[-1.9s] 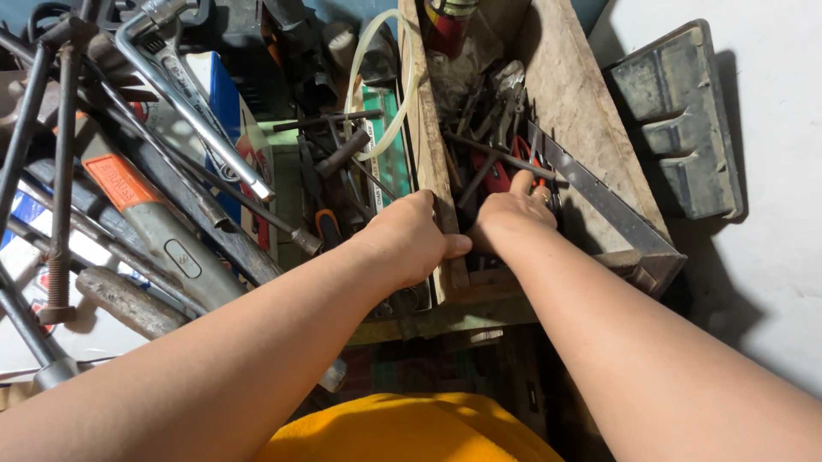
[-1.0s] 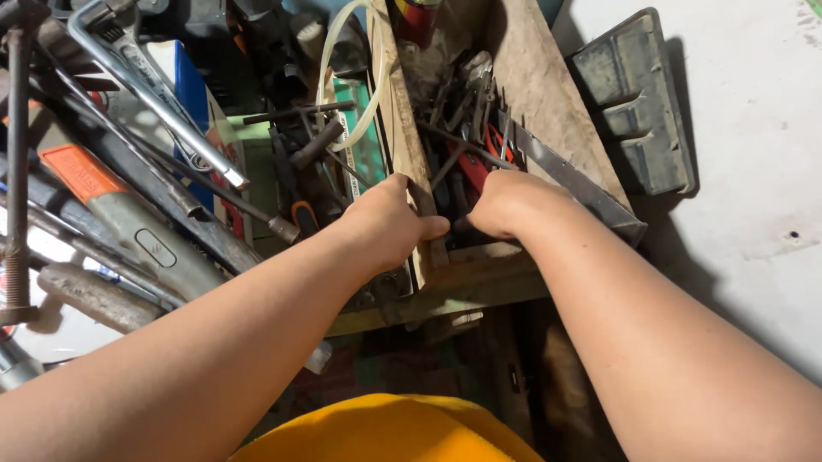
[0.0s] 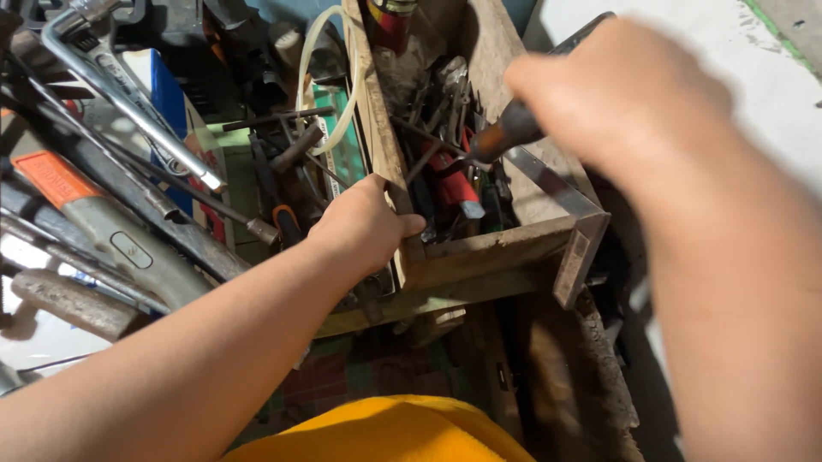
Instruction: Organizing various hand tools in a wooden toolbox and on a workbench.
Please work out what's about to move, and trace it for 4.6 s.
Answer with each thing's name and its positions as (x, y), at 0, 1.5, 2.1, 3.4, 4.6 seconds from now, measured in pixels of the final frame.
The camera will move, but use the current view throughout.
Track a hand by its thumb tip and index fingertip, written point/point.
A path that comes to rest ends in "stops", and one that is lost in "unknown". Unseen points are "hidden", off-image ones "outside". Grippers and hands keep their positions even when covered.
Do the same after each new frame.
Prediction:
metal try square: (556, 185) (556, 185) (556, 185) (557, 145) outside
dark-handled flat chisel: (495, 139) (322, 158) (334, 162) (329, 176) (329, 176)
left hand: (427, 226)/(390, 204) (357, 219)/(301, 164) (354, 208)/(345, 191) (462, 225)/(466, 153) (140, 174)/outside
right hand: (526, 79)/(568, 94) (398, 232)/(395, 226) (404, 227)/(399, 219) (586, 185)/(579, 174) outside

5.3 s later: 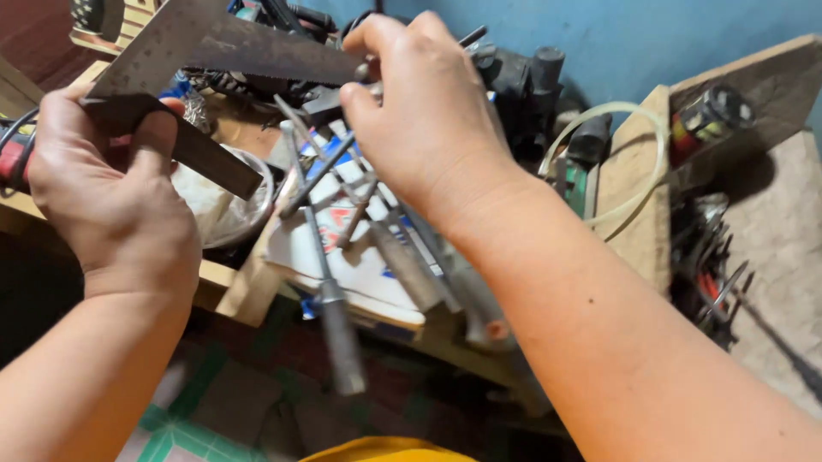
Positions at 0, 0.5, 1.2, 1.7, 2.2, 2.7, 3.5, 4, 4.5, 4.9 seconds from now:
metal try square: (144, 62) outside outside outside (161, 0) (154, 19) hidden hidden hidden hidden
slim black-handled tool with thin shaft: (796, 364) (796, 364) (796, 364) (796, 364) (796, 364) (796, 364) (796, 364) (783, 352) (769, 341) (750, 339)
left hand: (167, 114)/(131, 95) outside outside outside (146, 9)/outside (162, 56)/(123, 4) outside (622, 224)/(656, 181) (731, 339)/(724, 346) (770, 357)/(757, 364)
right hand: (350, 88)/(359, 49) (149, 124)/(143, 32) (170, 98)/outside (203, 82)/outside (226, 110)/(252, 41) (204, 112)/(231, 46) (350, 48)/outside (793, 296)/(786, 294) outside (820, 380)/outside

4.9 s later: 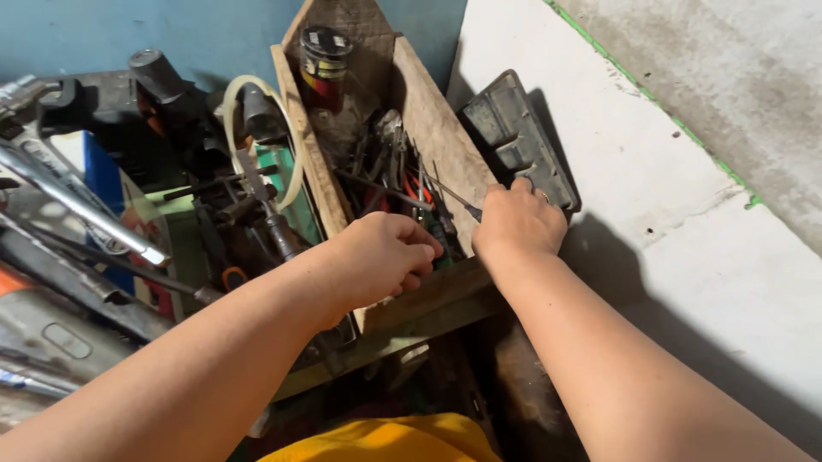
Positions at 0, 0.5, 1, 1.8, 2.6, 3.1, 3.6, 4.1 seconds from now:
slim black-handled tool with thin shaft: (473, 210) (492, 147) (322, 77) outside outside (0, 331) (58, 324) (62, 324)
left hand: (432, 251)/(438, 257) (469, 253)/(471, 263) (320, 118)/(344, 145) outside outside outside outside outside
right hand: (489, 227)/(496, 205) (533, 140)/(529, 169) (331, 123)/(325, 125) outside outside outside outside outside

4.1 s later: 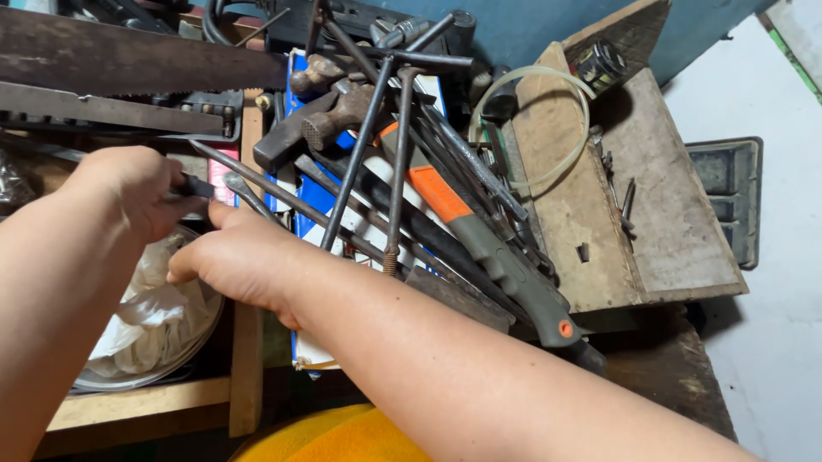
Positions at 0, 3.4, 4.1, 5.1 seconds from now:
small metal bit: hidden hidden (257, 235) (211, 318)
left hand: (185, 173)/(196, 174) (180, 143)/(186, 128) (29, 193)/(15, 187) (198, 361)/(196, 346)
right hand: (171, 270)/(200, 219) (318, 217)/(305, 191) (260, 256)/(223, 231) (245, 339)/(208, 330)

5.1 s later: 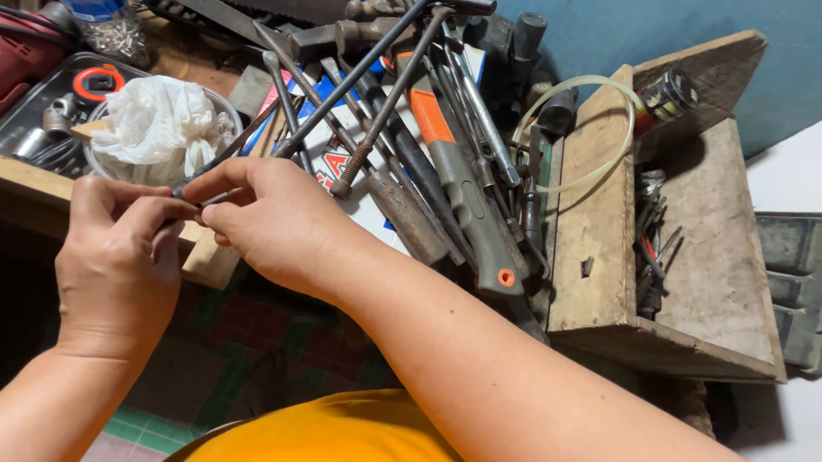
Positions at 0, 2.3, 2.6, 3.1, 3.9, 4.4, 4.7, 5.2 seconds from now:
round plastic tub with white rag: (163, 132) hidden (38, 69) stops
right hand: (204, 217)/(185, 202) (194, 176)/(191, 148) (203, 172)/(202, 144) (207, 180)/(198, 158) (209, 182)/(202, 168) (211, 187)/(196, 174) stops

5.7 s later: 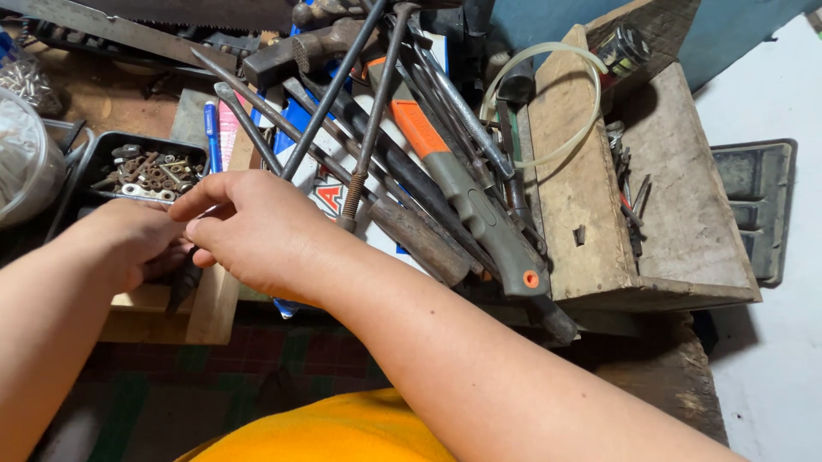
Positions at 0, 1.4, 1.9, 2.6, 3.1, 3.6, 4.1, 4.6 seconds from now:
thin rusty T-handle wrench: hidden hidden (551, 186) (551, 186) (557, 189) (717, 118) (514, 46) (512, 90)
left hand: (195, 225)/(201, 222) (421, 79)/(415, 94) (552, 224)/(552, 157) (538, 244)/(529, 164) (540, 251)/(531, 168) (605, 130)/(566, 164) (503, 63)/(494, 83) (496, 132)/(485, 145)
right hand: (193, 231)/(174, 220) (528, 130)/(512, 119) (597, 237)/(587, 226) (508, 197)/(507, 189) (514, 201)/(511, 197) (649, 159)/(649, 151) (573, 205)/(577, 170) (567, 244)/(590, 178)

